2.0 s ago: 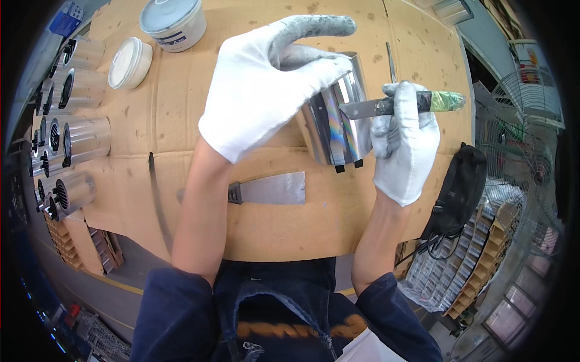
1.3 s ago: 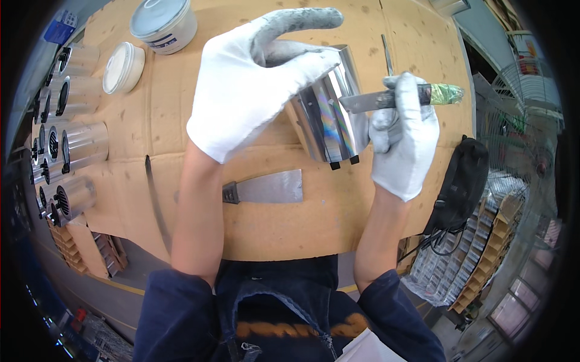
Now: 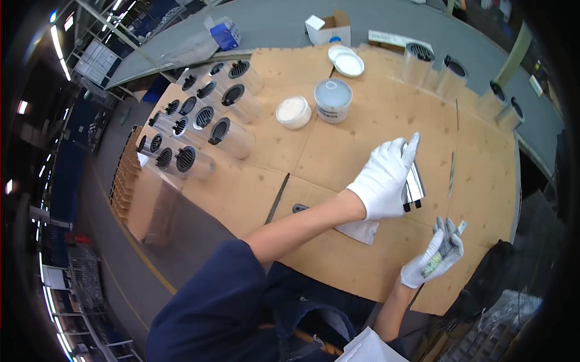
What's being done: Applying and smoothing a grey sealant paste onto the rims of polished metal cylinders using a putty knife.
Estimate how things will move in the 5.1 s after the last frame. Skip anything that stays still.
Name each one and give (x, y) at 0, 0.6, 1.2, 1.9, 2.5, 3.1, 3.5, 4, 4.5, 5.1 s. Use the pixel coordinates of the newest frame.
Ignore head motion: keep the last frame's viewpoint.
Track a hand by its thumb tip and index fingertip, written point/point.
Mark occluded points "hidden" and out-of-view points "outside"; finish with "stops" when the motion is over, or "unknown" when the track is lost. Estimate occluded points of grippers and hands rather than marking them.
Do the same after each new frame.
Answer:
polished metal cylinder with black end cap: (407, 184) (388, 151) (387, 140) (277, 55) (270, 68) stops
polished metal cylinder with black end cap: (417, 64) (417, 64) (417, 64) (417, 64) (417, 64) (415, 66) (408, 64) (428, 137) (404, 184) (390, 174)
narrow blade with green taped handle: (443, 250) (454, 250) (458, 242) (457, 248) (453, 244) (452, 245) (453, 240) (475, 225) (471, 167) (436, 182)
left hand: (402, 198)/(413, 133) (386, 144)/(390, 116) (392, 135)/(389, 112) (285, 32)/(270, 34) (262, 57)/(255, 53) (423, 64)/(421, 49) (413, 68)/(414, 48) (426, 147)/(406, 115) (403, 163)/(416, 160) (383, 137)/(399, 145)
right hand: (441, 233)/(450, 233) (456, 235)/(463, 234) (458, 231)/(464, 231) (457, 238)/(464, 234) (452, 230)/(460, 229) (453, 233)/(458, 232) (452, 227)/(457, 227) (481, 208)/(481, 197) (474, 146)/(468, 129) (434, 164)/(437, 149)

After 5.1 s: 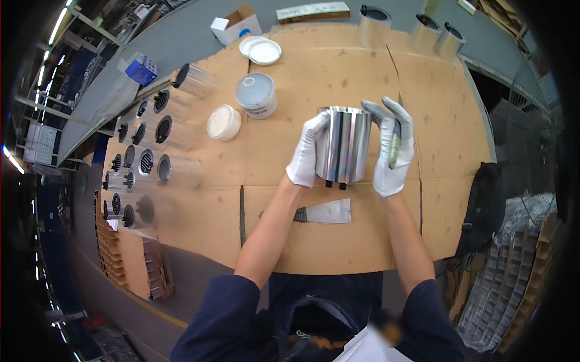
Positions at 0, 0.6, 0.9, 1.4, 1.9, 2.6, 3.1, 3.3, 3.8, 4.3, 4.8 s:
narrow blade with green taped handle: (396, 136) (390, 136) (428, 174) (417, 213) (391, 219) (387, 220) (405, 210) (422, 180) (400, 144) (395, 136) (390, 143)
left hand: (322, 111)/(343, 112) (310, 109)/(329, 110) (313, 107)/(331, 111) (323, 114)/(332, 111) (318, 105)/(334, 108) (312, 105)/(330, 109) (317, 109)/(327, 113) (325, 109)/(327, 116) (318, 115)/(322, 122) (318, 114)/(325, 121) (316, 119)/(325, 124)
right hand: (387, 119)/(385, 102) (368, 127)/(377, 109) (459, 176)/(428, 145) (424, 206)/(419, 200) (388, 222)/(389, 211) (383, 222)/(384, 212) (423, 205)/(411, 197) (441, 172)/(427, 162) (417, 138)/(400, 132) (410, 138)/(395, 128) (406, 141)/(392, 128)

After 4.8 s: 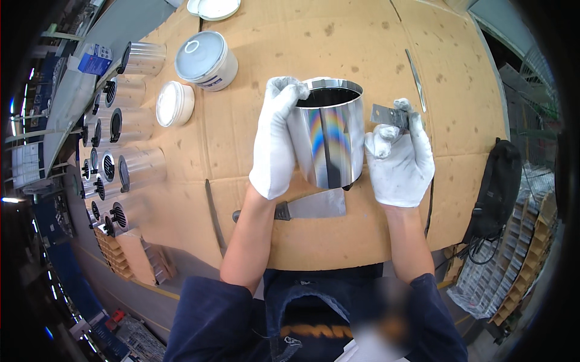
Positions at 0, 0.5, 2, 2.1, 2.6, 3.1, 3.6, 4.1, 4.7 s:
narrow blade with green taped handle: (399, 119) (396, 124) (380, 109) (381, 109) (396, 117) (394, 121) (426, 104) (392, 114) (390, 116)
left hand: (288, 89)/(302, 94) (319, 104)/(300, 90) (286, 89)/(294, 95) (287, 89)/(295, 95) (310, 87)/(302, 94) stops
right hand: (420, 117)/(401, 97) (415, 123)/(394, 102) (395, 95)/(375, 95) (394, 94)/(374, 93) (413, 103)/(395, 98) (402, 107)/(395, 101) (436, 108)/(428, 89) (399, 101)/(392, 95) (395, 106)/(390, 99)

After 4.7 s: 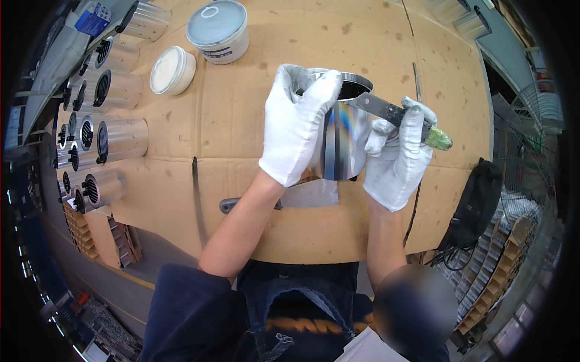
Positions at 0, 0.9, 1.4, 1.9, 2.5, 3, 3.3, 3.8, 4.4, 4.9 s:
left hand: (335, 77)/(321, 80) (338, 79)/(321, 82) (339, 80)/(321, 81) (338, 78)/(319, 81) (336, 80)/(319, 82) (308, 72)/(319, 67) (306, 73)/(318, 67) stops
right hand: (409, 111)/(404, 104) (406, 108)/(402, 103) (405, 108)/(404, 105) (404, 108)/(402, 103) (407, 108)/(402, 103) (428, 111)/(407, 102) (414, 109)/(402, 101) stops

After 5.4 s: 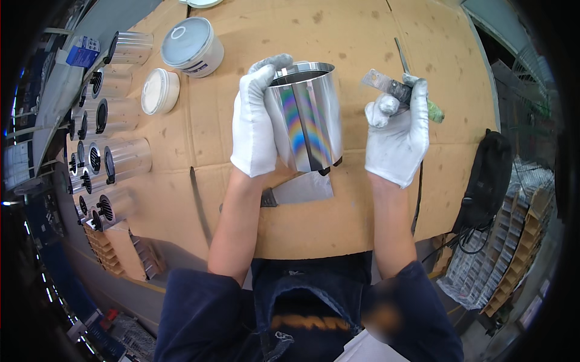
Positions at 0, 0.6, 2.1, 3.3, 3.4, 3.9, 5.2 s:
polished metal cylinder with black end cap: (305, 118) (301, 112) (302, 112) (287, 112) (289, 113) (290, 113) (290, 118)
narrow blade with green taped handle: (404, 94) (422, 116) (376, 214) (366, 126) (364, 128) (365, 127) (381, 126)
left hand: (261, 68)/(288, 62) (257, 56)/(289, 59) (257, 54)/(289, 54) (243, 72)/(273, 58) (247, 69)/(272, 66) (245, 70)/(275, 57) (250, 75)/(275, 62)
right hand: (425, 90)/(406, 81) (437, 112)/(425, 98) (360, 212)/(362, 201) (376, 110)/(356, 112) (370, 113)/(352, 115) (368, 113)/(354, 115) (389, 112)/(372, 114)

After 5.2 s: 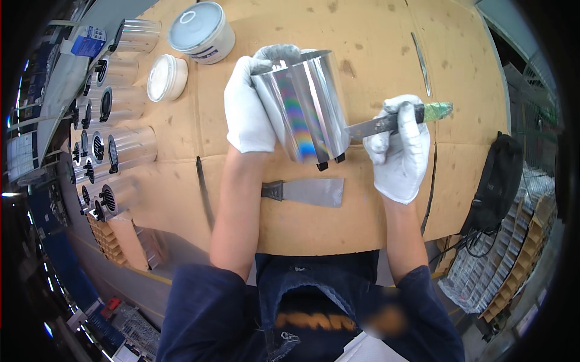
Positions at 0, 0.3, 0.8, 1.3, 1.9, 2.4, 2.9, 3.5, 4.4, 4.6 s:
narrow blade with green taped handle: (399, 120) (411, 131) (372, 235) (395, 217) (406, 191) (407, 190) (403, 191) (391, 200) (443, 155) (423, 98)
left hand: (262, 61)/(289, 49) (268, 68)/(297, 64) (267, 62)/(292, 52) (271, 54)/(293, 56) (257, 38)/(283, 73) (249, 39)/(270, 73) (253, 51)/(283, 64) (257, 44)/(282, 44) (272, 61)/(290, 62) (267, 64)/(280, 61)
right hand: (407, 107)/(390, 107) (426, 120)/(405, 116) (378, 237)/(359, 234) (401, 216)/(384, 205) (415, 186)/(400, 178) (411, 187)/(405, 179) (409, 191)/(405, 178) (387, 199)/(388, 187) (475, 154)/(450, 143) (453, 84)/(419, 79)

